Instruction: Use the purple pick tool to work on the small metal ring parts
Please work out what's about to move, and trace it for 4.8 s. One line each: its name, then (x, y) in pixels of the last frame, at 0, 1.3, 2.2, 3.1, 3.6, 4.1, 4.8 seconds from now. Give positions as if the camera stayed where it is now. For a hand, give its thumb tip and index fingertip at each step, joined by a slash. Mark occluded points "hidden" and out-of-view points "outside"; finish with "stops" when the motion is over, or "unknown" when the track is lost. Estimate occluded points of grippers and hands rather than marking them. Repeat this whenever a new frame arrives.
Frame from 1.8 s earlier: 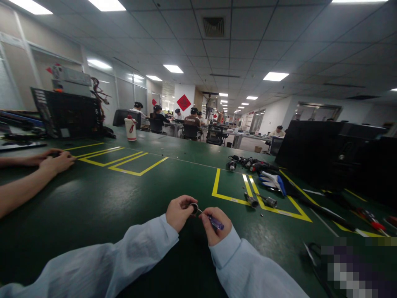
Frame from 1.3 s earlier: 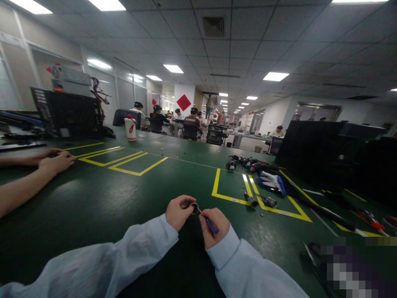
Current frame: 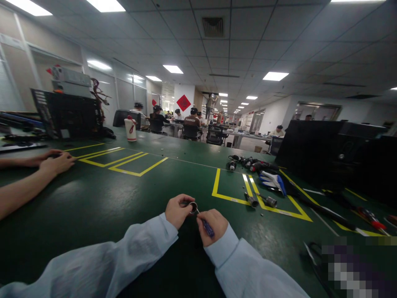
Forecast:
purple pick tool: (207, 226) (217, 214) (211, 201) (210, 202) stops
metal ring connector shell: (193, 208) (190, 200) (193, 192) (196, 198) stops
left hand: (195, 206)/(195, 202) (191, 207)/(194, 193) (200, 196)/(196, 195) (201, 201)/(198, 200) stops
right hand: (201, 221)/(197, 220) (209, 209)/(207, 211) (209, 196)/(208, 199) (210, 198)/(206, 201) (209, 198)/(205, 201) stops

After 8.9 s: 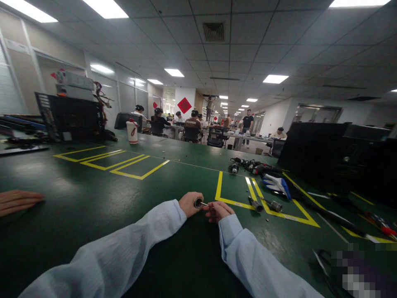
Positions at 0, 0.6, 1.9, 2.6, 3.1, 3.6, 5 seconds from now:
left hand: (202, 207)/(200, 206) (204, 208)/(201, 205) (203, 210)/(201, 208) (203, 209)/(201, 207) (203, 209)/(201, 208) (204, 209)/(201, 208) (211, 222)/(205, 214)

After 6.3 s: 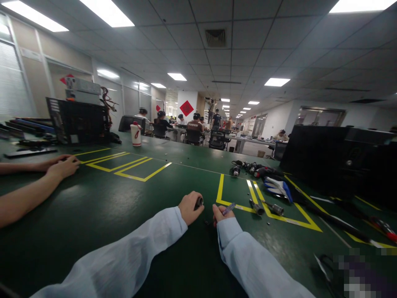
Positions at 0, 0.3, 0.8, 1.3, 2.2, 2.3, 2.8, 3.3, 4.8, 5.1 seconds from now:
right hand: (212, 205)/(215, 218) (212, 203)/(216, 218) (213, 203)/(212, 210) (207, 208)/(205, 207) (214, 202)/(213, 214) (215, 202)/(214, 215) (216, 206)/(216, 218) (212, 204)/(209, 207) (216, 202)/(215, 215) (216, 203)/(215, 215)

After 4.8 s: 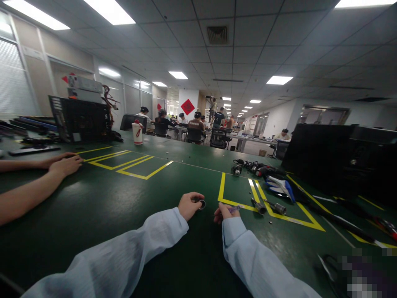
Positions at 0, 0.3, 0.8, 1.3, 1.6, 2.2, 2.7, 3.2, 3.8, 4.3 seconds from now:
purple pick tool: (231, 209) (231, 209) (228, 210) (230, 210) (229, 210) (228, 212) (224, 216) stops
metal ring connector shell: (201, 204) (201, 204) (208, 212) (205, 208) stops
left hand: (203, 203)/(205, 198) (203, 203)/(205, 198) (211, 210)/(212, 205) (208, 208)/(210, 202) (205, 204)/(206, 198) (205, 205)/(205, 197) (206, 204)/(206, 199) (204, 204)/(207, 198) stops
right hand: (217, 200)/(216, 213) (218, 201)/(217, 213) (214, 202)/(214, 214) (216, 200)/(214, 212) (215, 204)/(215, 215) (216, 202)/(214, 206) (212, 205)/(210, 208) stops

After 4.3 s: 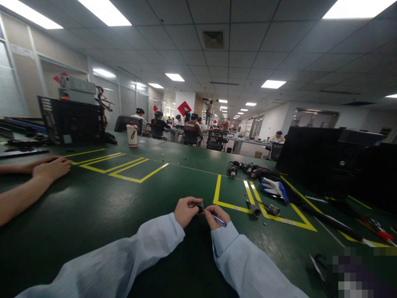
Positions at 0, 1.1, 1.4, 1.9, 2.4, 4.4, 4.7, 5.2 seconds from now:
purple pick tool: (218, 219) (216, 220) (220, 218) (218, 219) (187, 260) (220, 238) (234, 217) (235, 213)
metal ring connector shell: (199, 209) (199, 209) (200, 201) (224, 196) (227, 196) hidden (207, 223) (196, 208)
left hand: (198, 210)/(203, 203) (197, 210)/(203, 204) (199, 202)/(204, 197) (223, 197)/(227, 192) (225, 196)/(229, 191) (212, 244)/(222, 233) (211, 229)/(213, 222) (195, 197)/(196, 199)
right hand: (207, 211)/(204, 214) (205, 211)/(203, 214) (210, 207)/(207, 211) (211, 205)/(207, 207) (170, 247)/(170, 243) (210, 222)/(205, 219) (225, 205)/(223, 207) (221, 202)/(221, 220)

